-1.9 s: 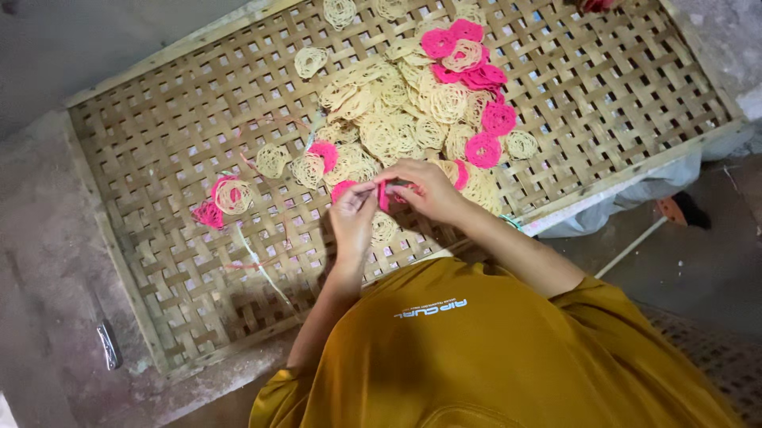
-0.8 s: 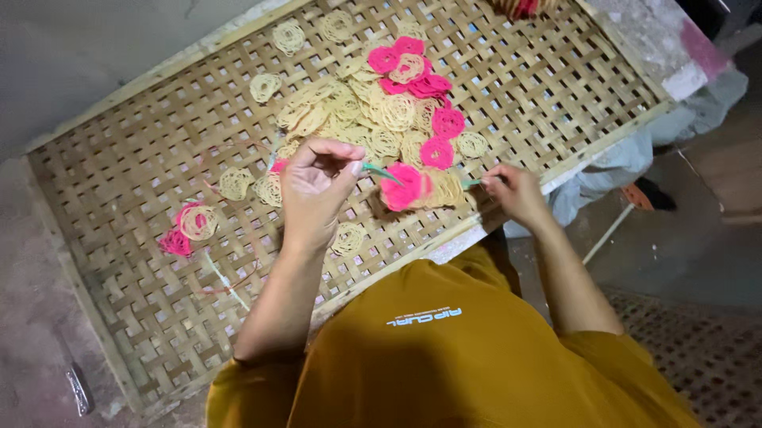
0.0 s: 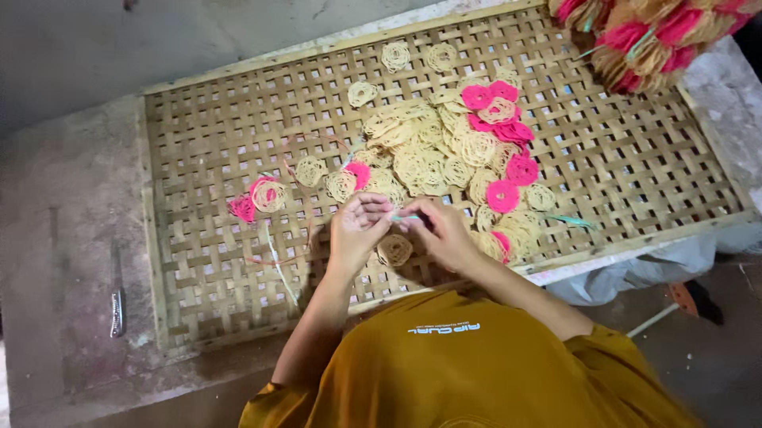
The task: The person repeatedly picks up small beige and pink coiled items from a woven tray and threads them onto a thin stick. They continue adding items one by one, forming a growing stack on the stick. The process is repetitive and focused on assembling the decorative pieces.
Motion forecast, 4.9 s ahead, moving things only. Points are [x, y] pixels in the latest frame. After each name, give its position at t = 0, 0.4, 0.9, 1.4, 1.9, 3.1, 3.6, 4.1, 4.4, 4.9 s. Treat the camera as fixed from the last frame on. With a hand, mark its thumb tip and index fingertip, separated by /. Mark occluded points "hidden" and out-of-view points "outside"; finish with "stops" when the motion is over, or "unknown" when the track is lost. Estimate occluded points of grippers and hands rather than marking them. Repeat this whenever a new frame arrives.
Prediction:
beige coil: [383, 187] [383, 187] [385, 199] [386, 196] [403, 202] hidden hidden hidden hidden hidden
beige coil: [394, 250] [394, 250] [394, 250] [394, 250] [394, 250] [392, 223] [409, 215] [444, 215] [439, 226] hidden
pink coil: [356, 175] [356, 175] [356, 171] [332, 148] stops
left hand: [391, 216]/[384, 201] [397, 155]/[400, 125] [369, 183]/[371, 167] [379, 199]/[387, 185] [401, 207]/[407, 189] [377, 221]/[388, 216] [400, 230]/[403, 214] [431, 230]/[438, 220] [411, 199]/[405, 178] [384, 203]/[383, 190]
right hand: [405, 222]/[403, 209] [426, 210]/[426, 208] [427, 206]/[428, 206] [411, 204]/[412, 202] [417, 204]/[417, 195] [426, 229]/[428, 229] [422, 220]/[424, 219] [463, 215]/[455, 200] [455, 209]/[451, 218] [421, 212]/[423, 218]

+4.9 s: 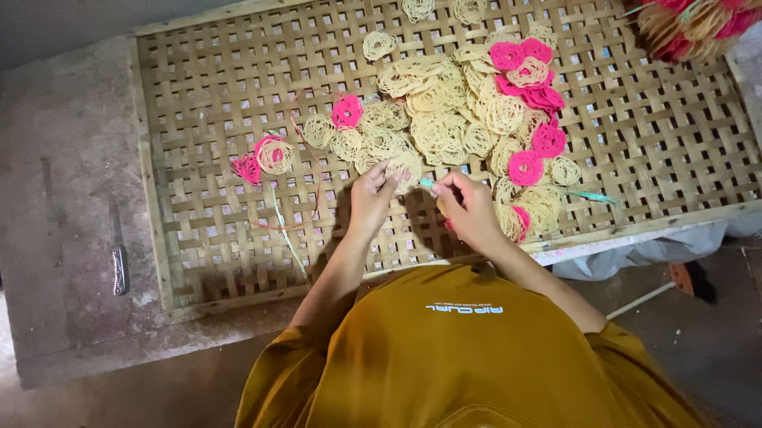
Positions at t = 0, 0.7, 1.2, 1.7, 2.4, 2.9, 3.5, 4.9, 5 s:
thin green strand with stacked coils: [479, 222] [478, 225] [469, 220] [464, 218] [469, 224] [465, 222] stops
beige coil: [404, 171] [431, 176] [457, 202] hidden hidden hidden hidden hidden hidden
beige coil: [370, 159] [370, 159] [370, 159] [394, 166] [429, 176] [449, 205] hidden hidden hidden
beige coil: hidden hidden hidden hidden [378, 151] [378, 151] [376, 145] [450, 200] [448, 201]
left hand: [398, 176]/[397, 162] [423, 187]/[428, 170] [444, 191]/[463, 171] [377, 145]/[384, 133] [412, 179]/[423, 164] [446, 182]/[460, 174] [384, 156]/[377, 138] [438, 145]/[445, 125] [433, 145]/[431, 115]
right hand: [437, 189]/[438, 195] [435, 182]/[440, 182] [474, 182]/[468, 183] [456, 184]/[452, 186] [433, 178]/[438, 174] [459, 181]/[453, 179] [442, 186]/[435, 187] [478, 172]/[469, 178] [474, 177]/[465, 183]

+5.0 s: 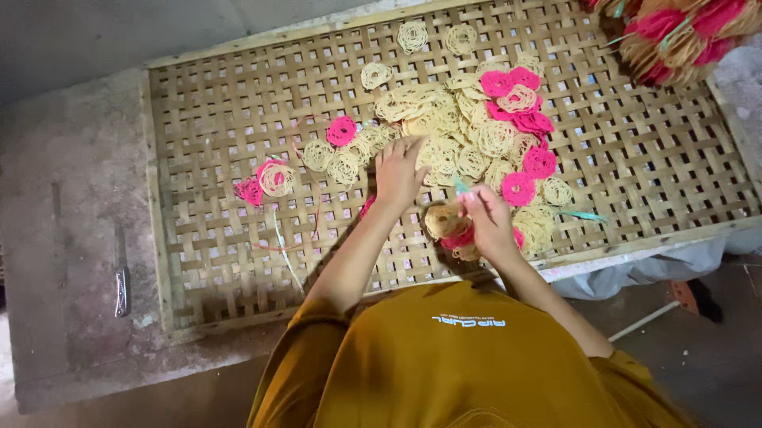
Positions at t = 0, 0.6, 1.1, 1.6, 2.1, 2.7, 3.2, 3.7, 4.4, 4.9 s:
beige coil: hidden [416, 184] [430, 175] [422, 178] [428, 187] [443, 218] hidden hidden hidden hidden
beige coil: hidden [400, 171] [400, 171] [400, 171] [400, 171] [408, 176] [402, 178] [414, 191] [428, 192] [442, 214]
left hand: [428, 166]/[425, 138] [415, 179]/[421, 167] [425, 186]/[429, 168] [422, 186]/[427, 171] [420, 193]/[430, 177] [427, 174]/[427, 150] [397, 186]/[399, 175] [405, 193]/[409, 180] [419, 193]/[425, 183] [435, 192]/[442, 183]
right hand: [467, 196]/[459, 202] [444, 188]/[444, 193] [440, 185]/[445, 189] [436, 186]/[440, 186] [435, 192]/[434, 192] [455, 191]/[443, 198] [439, 201]/[437, 204] [435, 195]/[439, 198] [435, 201]/[438, 197] [453, 197]/[448, 182]

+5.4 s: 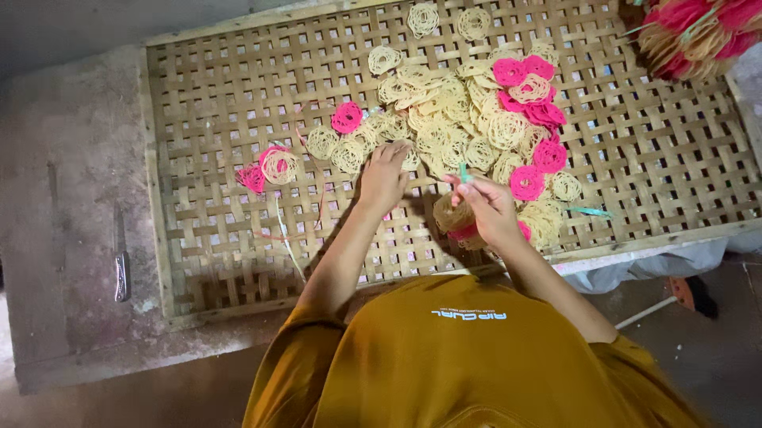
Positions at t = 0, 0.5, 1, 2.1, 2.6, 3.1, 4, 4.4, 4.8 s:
beige coil: [406, 156] [412, 164] [435, 183] [438, 215] hidden hidden hidden hidden hidden
pink coil: [346, 118] [346, 118] [346, 118] [352, 135] [400, 158] [419, 178] [433, 188] [433, 203] [433, 207]
left hand: [403, 172]/[409, 144] [399, 164]/[397, 156] [426, 187]/[435, 176] [352, 129]/[347, 115] [381, 153]/[381, 151] [413, 188]/[408, 185] [422, 187]/[432, 185] [420, 194]/[428, 191] [383, 217]/[383, 187]
right hand: [461, 188]/[448, 181] [434, 184]/[428, 195] [438, 184]/[431, 184] [438, 202]/[428, 205] [419, 181]/[415, 188] [428, 177]/[424, 189] [446, 190]/[442, 169] [443, 205]/[434, 187] [439, 195]/[435, 196]

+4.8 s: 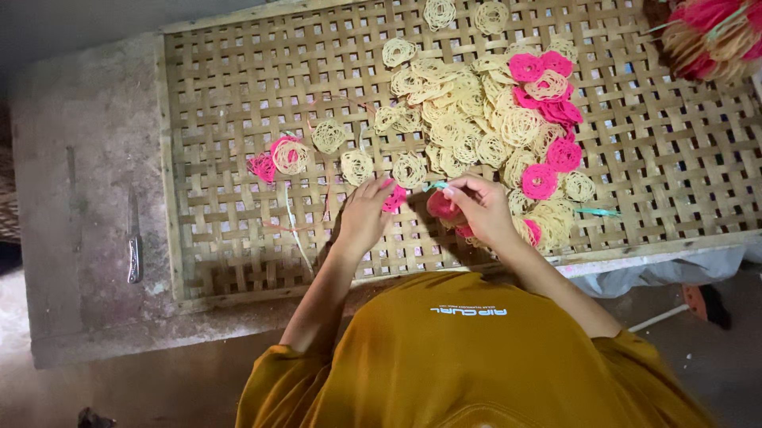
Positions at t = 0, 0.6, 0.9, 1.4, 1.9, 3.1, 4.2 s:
thin green strand with stacked coils: [461, 224] [477, 226] [477, 226] [473, 226] [470, 232] [462, 224] [465, 223]
pink coil: [392, 197] [416, 189] [423, 190] [438, 196] [446, 213] [439, 200] hidden
beige coil: [408, 170] [408, 170] [408, 170] [408, 170] [408, 170] [422, 169] [445, 195]
left hand: [391, 212]/[392, 181] [406, 191]/[416, 185] [413, 198]/[418, 193] [418, 194]/[430, 182] [435, 189]/[447, 178] [411, 169]/[408, 157] [434, 183]/[440, 179]
right hand: [449, 192]/[445, 192] [428, 195]/[432, 191] [430, 198]/[433, 191] [437, 192]/[438, 175] [450, 201]/[447, 190] [443, 182]/[444, 180] [471, 178]/[457, 160]

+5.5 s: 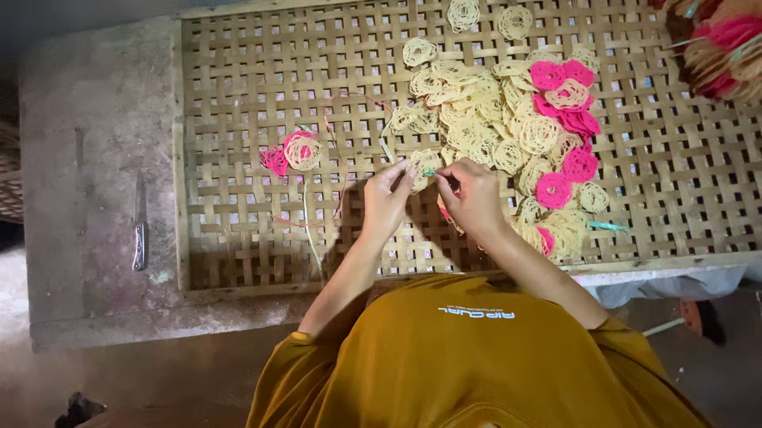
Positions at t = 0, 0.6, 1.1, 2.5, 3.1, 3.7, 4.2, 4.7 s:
beige coil: [424, 168] [411, 177] [411, 172] [450, 176] [454, 182] [449, 175] [447, 184] hidden
beige coil: hidden [397, 157] [374, 142] stops
beige coil: [302, 152] [302, 152] [302, 152] [302, 152] [302, 152] [302, 152] [303, 147] [408, 164]
left hand: [413, 173]/[410, 162] [385, 168]/[389, 154] [414, 188]/[408, 173] [438, 191]/[455, 165] [443, 179]/[449, 170] [442, 168]/[446, 158] [305, 156]/[271, 133] [404, 174]/[401, 163]
right hand: [437, 177]/[439, 174] [441, 181]/[443, 176] [453, 185]/[452, 178] [461, 172]/[466, 170] [468, 179]/[466, 174] [461, 173]/[468, 144] [464, 174]/[457, 168] [440, 176]/[440, 171]

